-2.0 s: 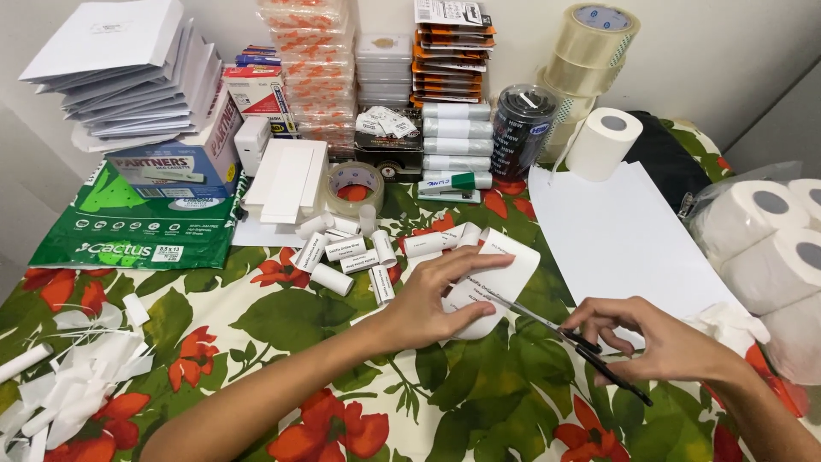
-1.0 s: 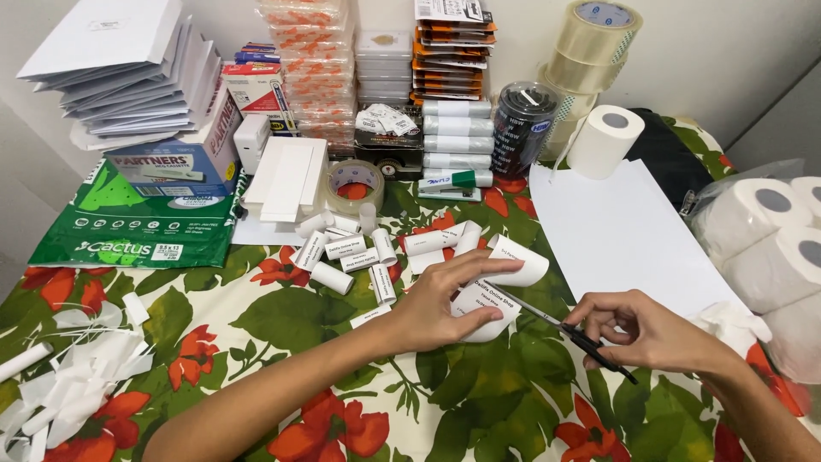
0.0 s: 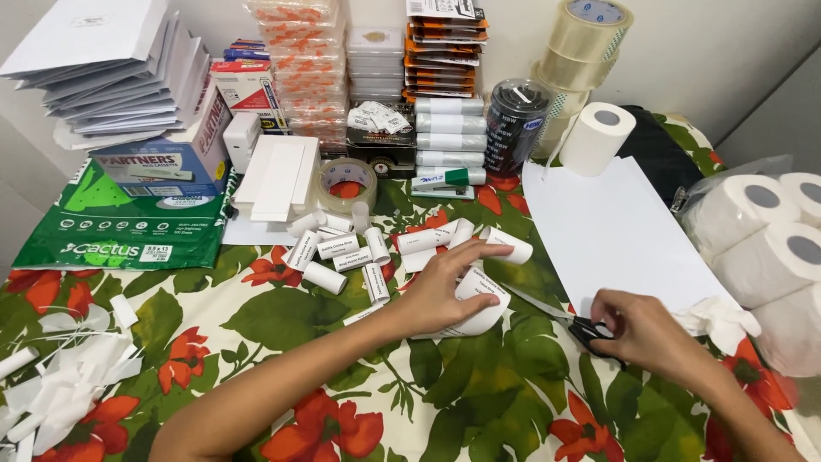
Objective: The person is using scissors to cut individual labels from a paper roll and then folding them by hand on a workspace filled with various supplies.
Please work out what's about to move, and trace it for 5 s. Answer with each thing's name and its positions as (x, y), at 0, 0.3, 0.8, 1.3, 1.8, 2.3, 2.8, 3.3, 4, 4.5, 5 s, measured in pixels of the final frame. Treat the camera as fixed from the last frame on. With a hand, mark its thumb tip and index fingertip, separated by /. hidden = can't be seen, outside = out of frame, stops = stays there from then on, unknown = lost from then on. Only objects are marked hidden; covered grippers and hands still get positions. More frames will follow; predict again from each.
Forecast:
black-handled scissors: (571, 321) (561, 324) (548, 344) (548, 344) (548, 344) (548, 344) (548, 344) (548, 344) (548, 344) (555, 328) (562, 330)
long curled strip of printed labels: (477, 303) (489, 306) (497, 313) (451, 310) (429, 297) (429, 297) (429, 297) (445, 288) (485, 310) (481, 305) (478, 284)
small curled white label: (508, 246) (518, 252) (504, 246) (465, 247) (376, 225) (328, 234) stops
left hand: (497, 302)/(510, 251) (508, 309)/(522, 259) (502, 297)/(509, 251) (446, 280)/(464, 253) (351, 262)/(364, 236) (304, 265)/(305, 240) (324, 281)/(331, 260) (429, 309)/(428, 300) (494, 288)/(499, 269) (494, 310)/(500, 289) (489, 308)/(500, 260)
right hand: (594, 349)/(596, 332) (574, 354)/(585, 352) (518, 322)/(523, 326) (527, 307)/(536, 308) (391, 237)/(389, 230) (342, 235)/(343, 236) (402, 240)/(411, 242) (458, 305)/(460, 297) (493, 346)/(489, 340) (571, 344)/(578, 330) (580, 360)/(576, 332)

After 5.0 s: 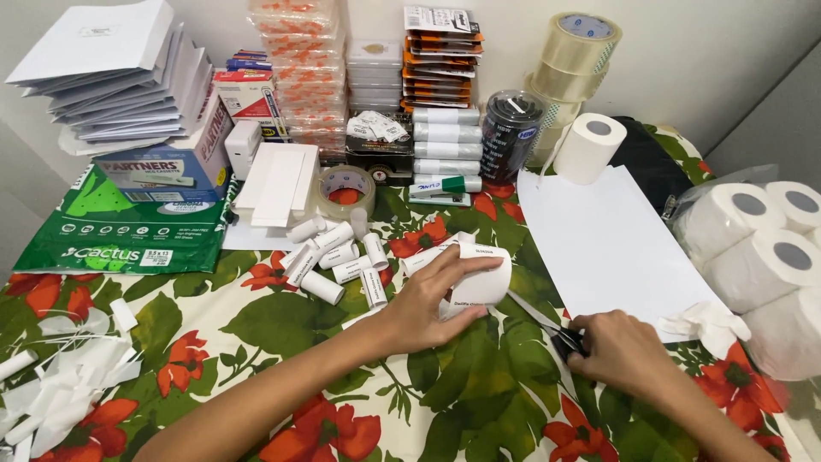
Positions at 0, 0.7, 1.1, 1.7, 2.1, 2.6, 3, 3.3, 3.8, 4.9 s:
black-handled scissors: (557, 331) (561, 328) (555, 326) (554, 330) (555, 330) (553, 327) (572, 322) (566, 331) (556, 336) (556, 336)
long curled strip of printed labels: (475, 285) (482, 293) (481, 297) (480, 318) (480, 319) (482, 321) (474, 312) (488, 303) (493, 307) (456, 309)
small curled white label: hidden hidden hidden (498, 275) (499, 276) (500, 275) (493, 262) (495, 245) (507, 255) (417, 249)
left hand: (485, 308)/(496, 261) (484, 327)/(507, 273) (482, 328)/(506, 271) (492, 332)/(513, 276) (490, 332)/(513, 276) (491, 334)/(515, 275) (490, 324)/(507, 264) (496, 313)/(511, 254) (501, 322)/(522, 266) (413, 296)/(424, 252)
right hand: (575, 362)/(571, 334) (591, 374)/(559, 332) (582, 370)/(550, 332) (573, 366)/(550, 336) (576, 369)/(549, 335) (570, 363)/(550, 334) (586, 359)/(586, 329) (585, 356)/(592, 351) (537, 324)/(531, 305) (438, 260)/(438, 252)

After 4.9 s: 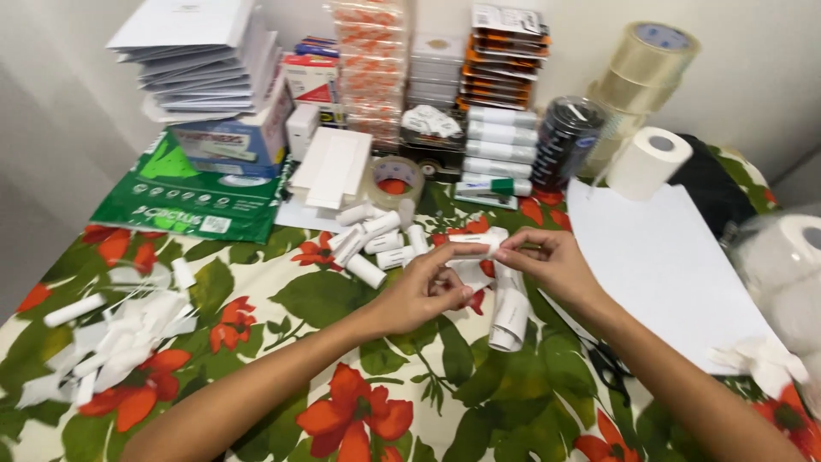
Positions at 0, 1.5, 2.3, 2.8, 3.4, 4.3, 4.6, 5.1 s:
black-handled scissors: (593, 346) (593, 346) (593, 346) (596, 342) (602, 348) (628, 329) (617, 313) (608, 296)
long curled strip of printed labels: (508, 308) (506, 300) (561, 294) (544, 293) (525, 274) (536, 273) (544, 281) (530, 277)
small curled white label: (473, 245) (393, 254) stops
left hand: (465, 290)/(481, 248) (487, 348)/(481, 336) (549, 314)/(546, 293) (542, 294)/(535, 226) (528, 292)/(536, 249) (532, 292)/(546, 244) (539, 300)/(560, 253) (526, 293)/(546, 246)
right hand: (493, 259)/(492, 250) (529, 311)/(527, 301) (569, 311)/(575, 294) (591, 348)/(598, 344) (631, 375)/(619, 351) (652, 382)/(620, 326) (638, 356)/(597, 311) (624, 342)/(586, 299)

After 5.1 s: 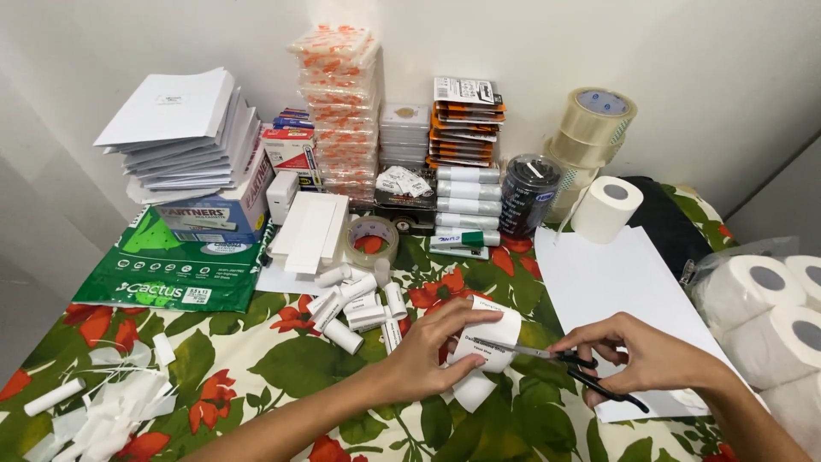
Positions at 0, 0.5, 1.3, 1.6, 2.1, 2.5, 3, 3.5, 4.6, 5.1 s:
black-handled scissors: (559, 357) (556, 352) (575, 362) (591, 381) (574, 386) stops
long curled strip of printed labels: (482, 348) (479, 349) (485, 348) (480, 348) (477, 362) (453, 365) (432, 368) (444, 357) (503, 314) (530, 326)
small curled white label: hidden (494, 312) (495, 312) (483, 300) (478, 314) (426, 295) (361, 302) stops
left hand: (482, 362)/(496, 316) (478, 354)/(492, 311) (477, 363)/(495, 317) (472, 341)/(487, 308) (460, 358)/(476, 317) (421, 368)/(426, 324) (389, 376)/(381, 338) (423, 350)/(432, 303) (484, 299)/(483, 272) (463, 382)/(481, 284)
right hand: (576, 402)/(543, 358) (574, 369)/(547, 354) (592, 404)/(581, 362) (604, 415)/(626, 399) (544, 352)/(534, 353) (441, 295)/(446, 299) (370, 302)/(377, 304) (437, 320)/(426, 319) (502, 348)/(513, 276) (551, 305)/(546, 284)

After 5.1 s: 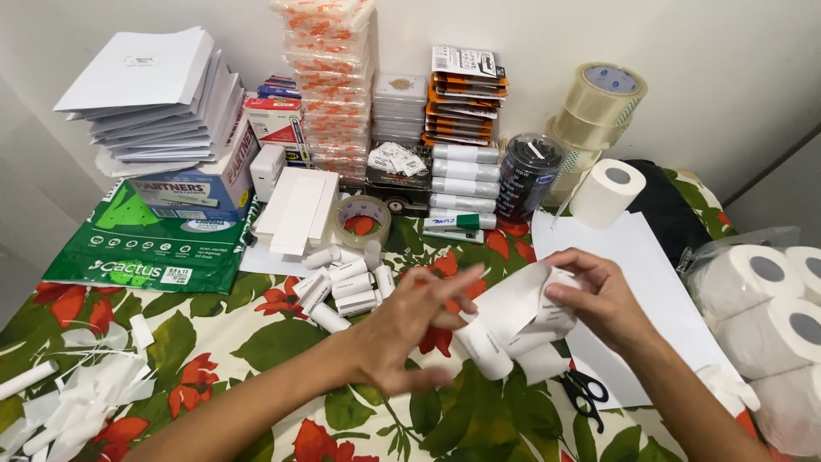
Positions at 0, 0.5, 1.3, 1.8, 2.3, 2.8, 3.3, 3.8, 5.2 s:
black-handled scissors: (571, 379) (571, 379) (571, 379) (571, 379) (571, 379) (571, 379) (576, 374) (608, 366) (533, 329)
long curled strip of printed labels: (523, 314) (534, 292) (480, 295) (482, 322) (484, 329) (487, 349) (497, 348) (485, 347) (467, 355)
left hand: (451, 378)/(475, 273) (444, 350)/(456, 316) (473, 296)/(489, 270) (470, 295)/(485, 259) (475, 303)/(485, 256) (483, 305)/(487, 262) (505, 307)/(518, 278) (484, 309)/(488, 262) (463, 330)/(470, 277)
right hand: (547, 293)/(542, 271) (553, 303)/(558, 273) (489, 364)/(478, 352) (479, 324)/(476, 321) (478, 349)/(480, 347) (560, 346)/(549, 337) (586, 406)/(591, 360) (640, 392)/(609, 360) (554, 345)/(525, 330)

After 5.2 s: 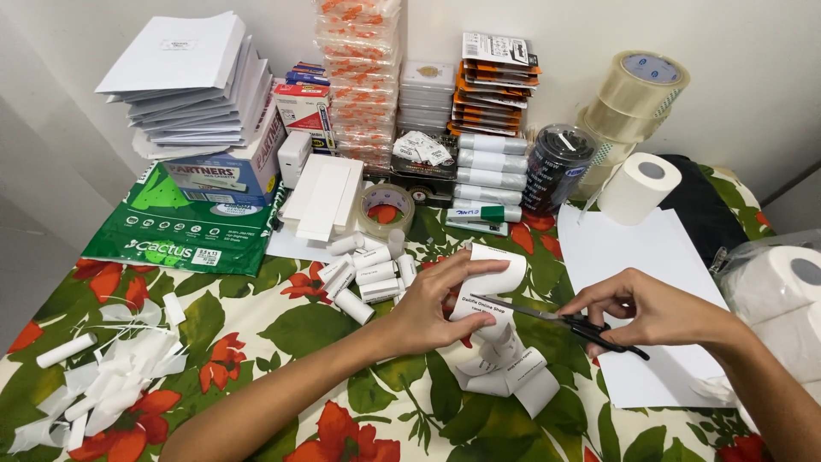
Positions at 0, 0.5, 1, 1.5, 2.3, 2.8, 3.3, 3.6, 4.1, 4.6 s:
black-handled scissors: (564, 321) (563, 321) (565, 325) (594, 335) (589, 348) (585, 357) stops
long curled strip of printed labels: (495, 344) (496, 346) (498, 349) (502, 347) (515, 350) (514, 333) (502, 335) (493, 337) stops
small curled white label: (496, 269) (503, 270) (510, 273) (509, 266) (542, 270) (502, 252) (463, 260) (407, 255) (360, 258) (366, 258)
left hand: (491, 319)/(501, 266) (498, 326)/(509, 272) (503, 329)/(515, 275) (502, 317)/(512, 266) (533, 327)/(548, 274) (499, 290)/(510, 255) (459, 284)/(471, 257) (405, 279)/(414, 249) (333, 281)/(344, 261) (398, 302)/(415, 286)
right hand: (583, 338)/(553, 323) (577, 335)/(544, 318) (583, 341)/(548, 324) (609, 363)/(609, 350) (530, 336)/(528, 323) (530, 282)/(536, 279) (497, 265)/(513, 235) (442, 246)/(432, 252) (377, 255)/(378, 251) (435, 247)/(433, 240)

